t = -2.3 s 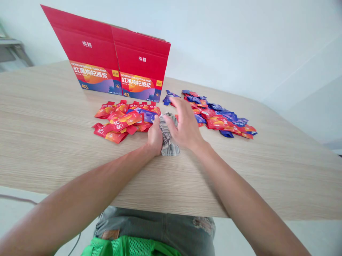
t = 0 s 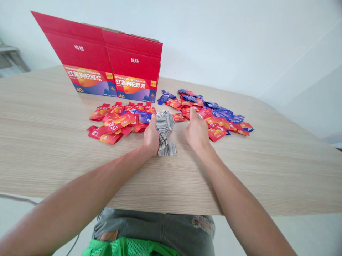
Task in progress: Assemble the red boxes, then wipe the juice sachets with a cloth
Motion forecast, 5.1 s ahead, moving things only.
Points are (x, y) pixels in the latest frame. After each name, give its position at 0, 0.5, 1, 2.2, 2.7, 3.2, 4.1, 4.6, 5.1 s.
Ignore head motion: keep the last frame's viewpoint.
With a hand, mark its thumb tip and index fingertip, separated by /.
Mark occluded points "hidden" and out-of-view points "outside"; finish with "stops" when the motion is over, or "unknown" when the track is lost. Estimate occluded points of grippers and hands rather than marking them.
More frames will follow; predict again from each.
grey striped cloth: (166, 132) (165, 125) (164, 117) (159, 126) (162, 137) (162, 119) hidden hidden (162, 133)
blue juice sachet: hidden (170, 113) (159, 124) (156, 122) (166, 121) (156, 122) (98, 107) (108, 118) (117, 119)
right hand: (188, 122)/(187, 107) (165, 116)/(169, 110) (154, 130)/(152, 115) (160, 127)/(153, 113) (170, 122)/(167, 116) (154, 130)/(153, 123) (118, 111)/(107, 109) (116, 121)/(114, 120) (165, 109)/(164, 99)

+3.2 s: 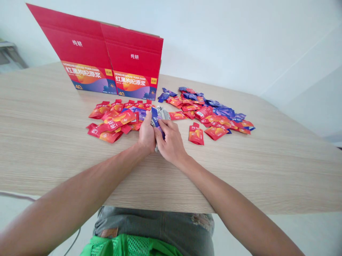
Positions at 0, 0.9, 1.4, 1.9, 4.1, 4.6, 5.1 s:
grey striped cloth: (162, 117) hidden hidden (163, 131) hidden (165, 124) (161, 120)
blue juice sachet: (157, 120) (98, 104) (107, 116) (116, 116) stops
red juice sachet: (196, 134) (196, 134) (196, 134) hidden (157, 114) (163, 114) (158, 122)
right hand: (154, 128)/(153, 121) (117, 109)/(106, 107) (116, 119)/(113, 118) (165, 107)/(165, 97) (157, 124)/(157, 112) (162, 121)/(161, 113) (157, 130)/(152, 129)

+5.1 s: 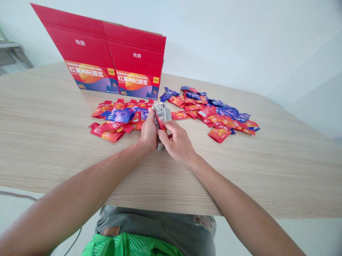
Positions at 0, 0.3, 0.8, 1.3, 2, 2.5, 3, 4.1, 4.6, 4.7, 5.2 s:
grey striped cloth: (163, 119) (163, 140) (162, 138) (161, 137) (162, 135) (162, 139) (163, 139) (166, 139) (168, 124) (169, 124) (164, 128)
red juice sachet: (160, 122) (170, 120) (159, 118) (160, 118) (161, 119) (167, 125) (161, 122) (132, 100) (119, 116) (119, 117) (87, 162)
left hand: (150, 106)/(163, 111) (154, 109)/(170, 110) unknown
right hand: (159, 130)/(154, 128) (176, 118)/(175, 108) (159, 126)/(156, 120) unknown

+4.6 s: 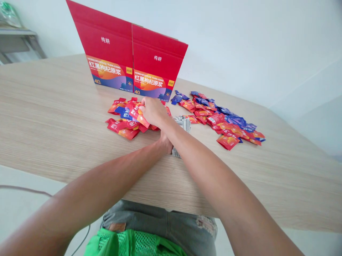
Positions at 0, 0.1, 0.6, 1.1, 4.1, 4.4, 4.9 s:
grey striped cloth: (182, 127) (182, 126) (176, 130) (174, 128) (179, 139) (178, 139) (176, 126)
red juice sachet: (138, 114) (139, 114) (111, 156) stops
red juice sachet: (228, 141) (228, 141) (228, 141) (228, 141) (195, 123) (185, 124) (181, 129)
left hand: (174, 115)/(174, 121) (174, 116)/(172, 121) (165, 111)/(176, 114) (163, 109)/(174, 112) (173, 112)/(187, 115) (173, 114)/(185, 117) (167, 109)/(177, 117)
right hand: (141, 106)/(140, 107) (141, 107)/(140, 105) (191, 112)/(192, 103) (185, 134)/(188, 130) (197, 120)/(198, 108) (182, 124)/(178, 116) (175, 141)/(169, 120)

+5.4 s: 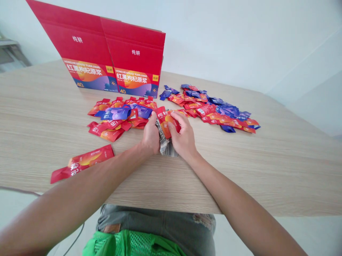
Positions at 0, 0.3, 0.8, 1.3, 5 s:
grey striped cloth: (164, 139) (163, 135) (160, 132) (164, 139) (160, 123)
red juice sachet: (166, 122) (161, 119) (159, 121) (169, 121) (91, 136)
left hand: (155, 108)/(171, 109) (153, 107)/(168, 111) (149, 109)/(164, 110) (154, 110)/(171, 107) (147, 104)/(158, 106)
right hand: (167, 120)/(168, 112) (163, 124)/(158, 118) (157, 129)/(156, 123) (174, 119)/(175, 110) (170, 116)/(177, 105)

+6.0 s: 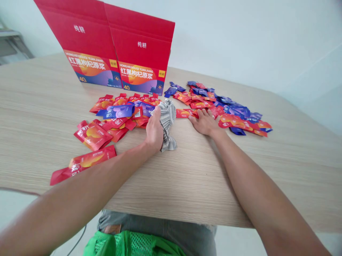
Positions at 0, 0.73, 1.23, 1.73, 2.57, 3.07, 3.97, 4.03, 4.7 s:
grey striped cloth: (167, 124) (169, 128) (168, 127) (167, 125) (174, 123) (170, 138) (169, 124) (169, 124) (170, 141)
red juice sachet: (196, 113) (200, 120) (190, 125) (176, 131) (167, 124) (182, 118) (166, 125) (166, 127) (133, 83)
red juice sachet: hidden (230, 129) (212, 127) stops
right hand: (189, 116)/(196, 112) (202, 125)/(200, 116) (168, 124)/(169, 109) (172, 134)/(164, 116) (158, 131)/(159, 118) (186, 116)/(188, 101) (163, 135)/(160, 129) (165, 137)/(160, 132) (143, 93)/(128, 76)

